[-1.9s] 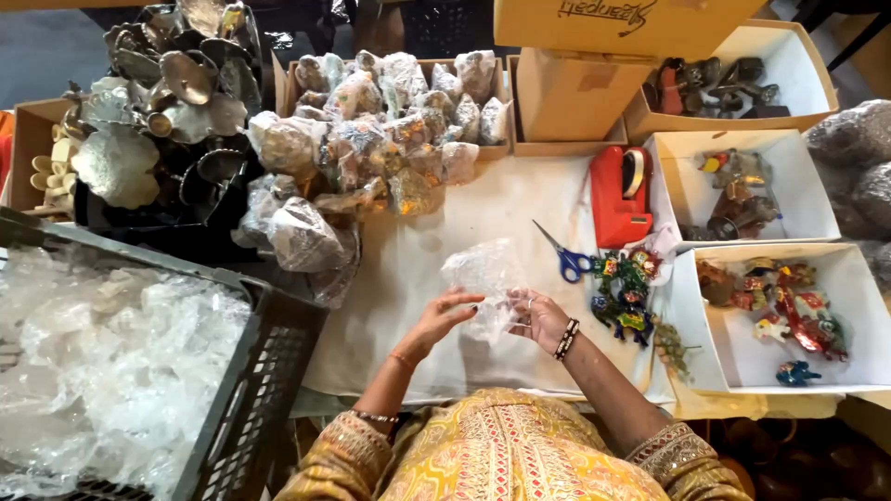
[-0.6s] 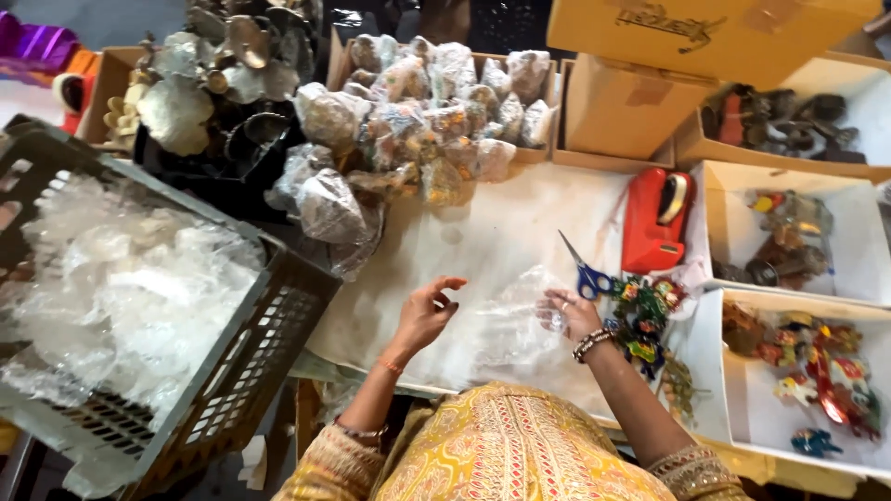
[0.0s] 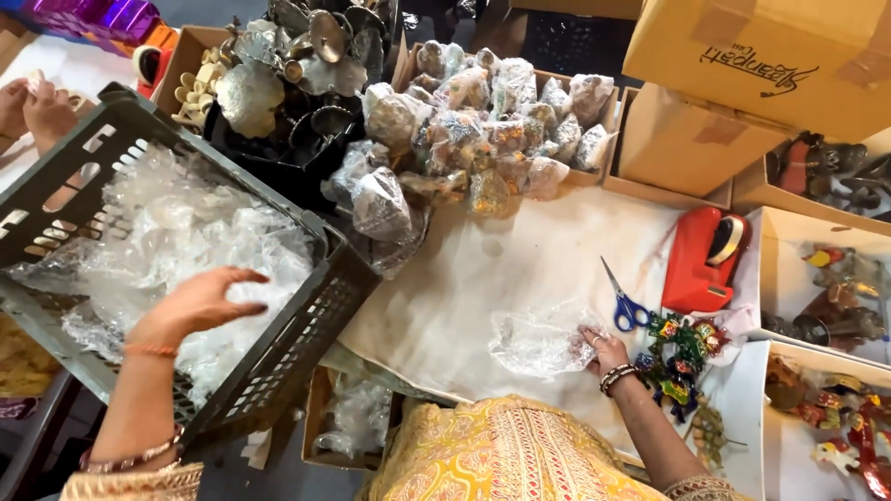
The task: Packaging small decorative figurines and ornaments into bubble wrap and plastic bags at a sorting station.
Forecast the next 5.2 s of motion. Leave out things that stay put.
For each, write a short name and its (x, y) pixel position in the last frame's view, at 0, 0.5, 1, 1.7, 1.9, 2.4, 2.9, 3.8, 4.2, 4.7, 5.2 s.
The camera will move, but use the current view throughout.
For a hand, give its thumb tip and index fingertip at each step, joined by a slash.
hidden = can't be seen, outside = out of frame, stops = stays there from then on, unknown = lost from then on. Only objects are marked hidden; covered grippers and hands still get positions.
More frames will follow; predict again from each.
clear bubble wrap sheet: (540, 342) (537, 343) (540, 326) (586, 366) (587, 380) (564, 339) (548, 295) (537, 293) stops
left hand: (264, 305)/(264, 277) (247, 284)/(234, 275) (455, 334)/(461, 295) (554, 338)/(559, 331) (559, 371)/(564, 366) (531, 329)/(531, 326) (520, 309)/(518, 307) (519, 346)/(529, 330) (505, 339)/(510, 336) (524, 345)/(525, 332) (526, 344)/(524, 339)
right hand: (586, 332)/(579, 328) (583, 335)/(577, 331) (590, 326)/(582, 321) (635, 347)/(627, 337) (622, 347)/(625, 329) (593, 342)/(613, 320) (531, 331)/(532, 318) (529, 358)/(549, 310) (542, 341)/(546, 314) (540, 347)/(538, 318) (547, 342)/(536, 317)

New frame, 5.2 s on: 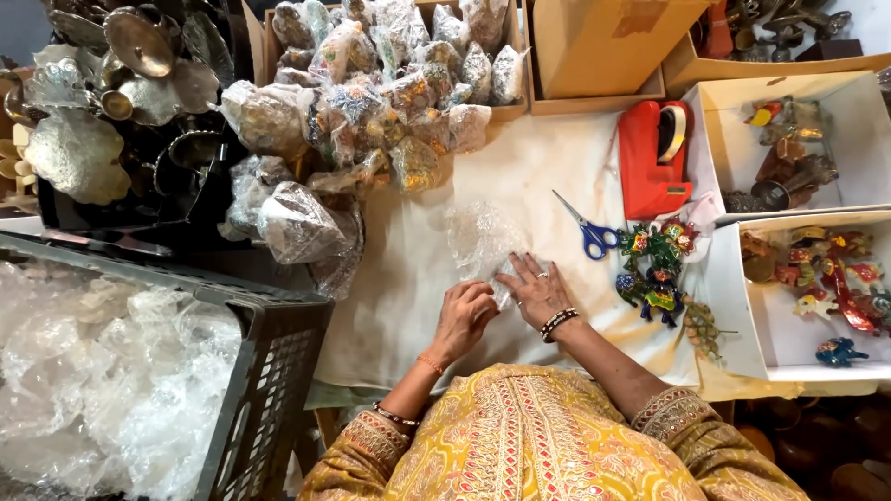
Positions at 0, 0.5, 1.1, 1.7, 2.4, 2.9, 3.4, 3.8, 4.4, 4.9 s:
clear bubble wrap sheet: (486, 250) (487, 251) (484, 250) (485, 254) (496, 243) (501, 239) (501, 239) (499, 240) (501, 238) (497, 246)
right hand: (517, 296)/(498, 275) (518, 300)/(498, 273) (520, 304)/(497, 273) (522, 303)/(495, 271) (533, 256)/(529, 241) (515, 293)/(509, 283) (511, 306)/(513, 295) (526, 292)/(522, 290) (524, 296)/(523, 291) (523, 299)/(526, 296)

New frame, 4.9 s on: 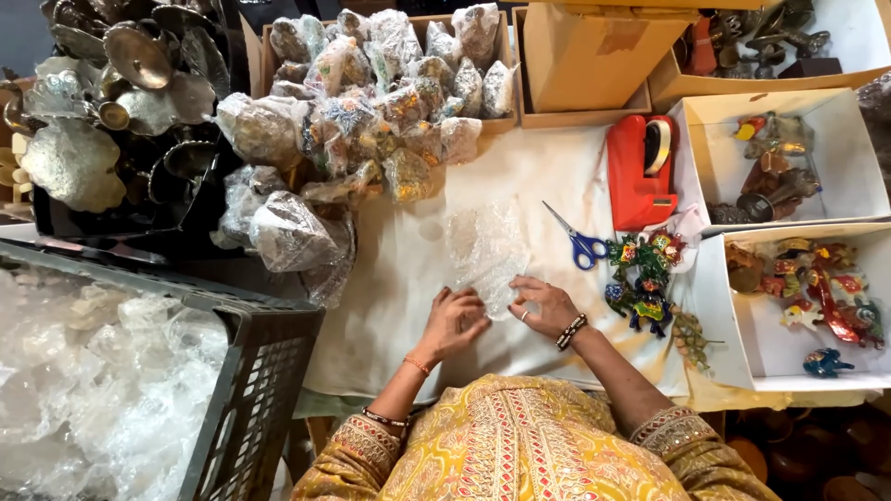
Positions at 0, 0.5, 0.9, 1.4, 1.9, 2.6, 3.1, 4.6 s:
green elephant figurine: (650, 259) (650, 259) (650, 259) (650, 259) (650, 259) (650, 259) (649, 258) (498, 263)
left hand: (487, 326)/(483, 317) (504, 282)/(508, 253) (455, 246)/(457, 218) (505, 317)/(502, 276) (510, 333)/(505, 291) (505, 314)/(501, 282) (500, 310)/(499, 287) (468, 303)/(469, 287)
right hand: (515, 308)/(517, 304) (511, 315)/(507, 298) (511, 314)/(505, 295) (514, 290)/(512, 278) (491, 275)/(479, 245) (548, 281)/(549, 264) (644, 267)/(656, 247) (504, 273)/(499, 256)

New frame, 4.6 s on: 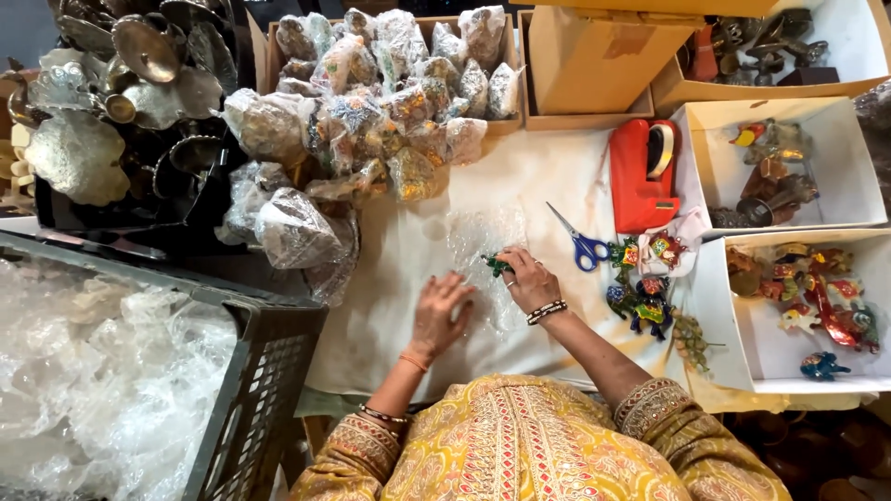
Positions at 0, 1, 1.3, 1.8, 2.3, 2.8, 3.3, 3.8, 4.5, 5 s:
clear bubble wrap sheet: (487, 260) (490, 259) (490, 259) (488, 258) (489, 261) (490, 264) (491, 243) (487, 239) (494, 248) (496, 251)
left hand: (468, 304)/(470, 288) (495, 334)/(497, 307) (495, 334)/(498, 306) (494, 334)/(496, 307) (497, 352)/(499, 317) (496, 322)/(496, 314) (490, 255)/(489, 243) (496, 280)/(503, 266) (477, 233)/(477, 206) (491, 229)/(491, 227)
right hand: (505, 275)/(499, 258) (500, 273)/(500, 254) (500, 282)/(502, 262) (498, 280)/(482, 267) (494, 283)/(482, 265) (508, 276)/(507, 264) (511, 259)/(517, 257) (516, 252)/(523, 241) (504, 272)/(496, 261) (511, 276)/(499, 262)

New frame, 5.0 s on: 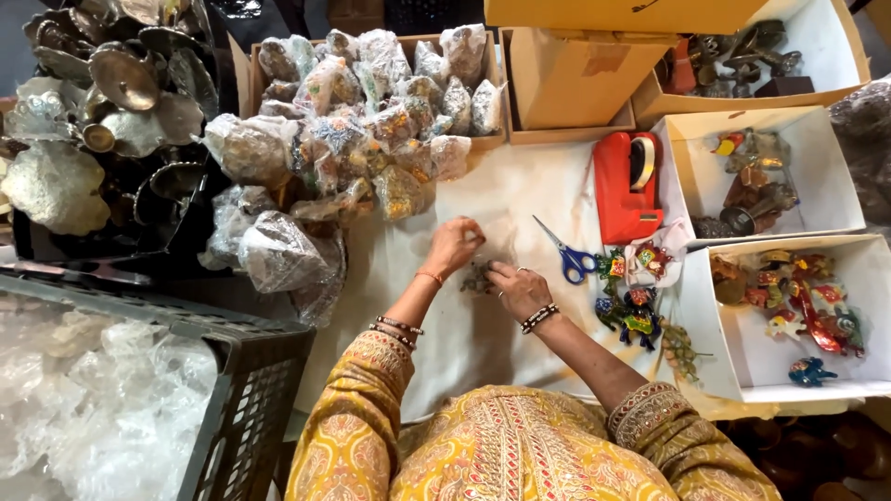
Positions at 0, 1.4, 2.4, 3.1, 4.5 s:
clear bubble wrap sheet: (486, 262) (482, 274) (478, 281) (499, 285) (505, 284)
green elephant figurine: (479, 277) (479, 280) (475, 286) (497, 290) (505, 290)
left hand: (480, 240)/(479, 238) (471, 297)/(481, 288) (458, 360)/(453, 343) (470, 377)/(461, 349) (483, 354)/(460, 325)
right hand: (502, 288)/(488, 273) (497, 291)/(479, 266) (508, 287)/(476, 274) (515, 294)/(495, 282) (522, 293)/(498, 281)

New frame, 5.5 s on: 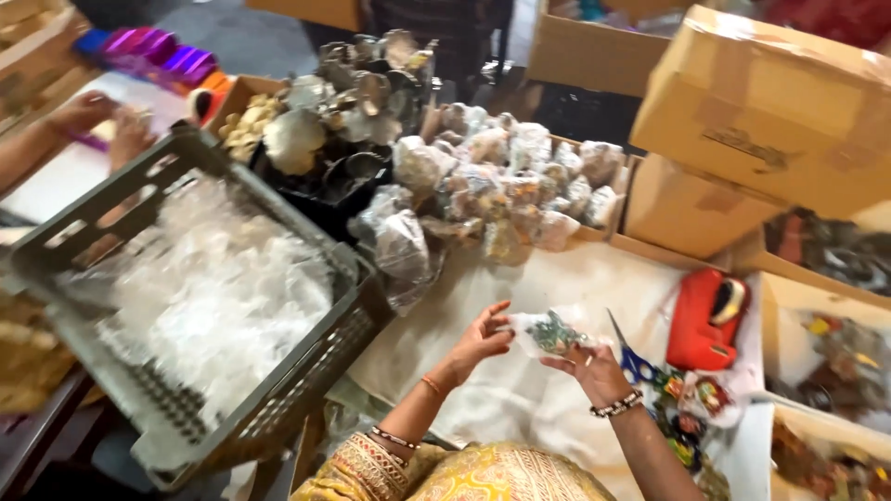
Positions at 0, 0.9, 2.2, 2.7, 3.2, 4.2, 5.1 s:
clear bubble wrap sheet: (551, 333) (553, 336) (543, 346) (545, 358) (546, 349) (543, 353) (546, 338)
green elephant figurine: (551, 333) (553, 338) (541, 347) (542, 353) (543, 344) (544, 345) (544, 335)
left hand: (512, 337)/(508, 304) (548, 345)/(552, 330) (530, 328)/(540, 334) (538, 328)/(546, 330) (531, 318)/(543, 316) (536, 339)/(552, 337) (540, 347)/(541, 339)
right hand: (576, 349)/(566, 343) (553, 356)/(551, 340) (565, 366)/(544, 347) (559, 371)/(551, 347) (573, 373)/(553, 343) (555, 372)/(547, 353) (550, 352)/(552, 336)

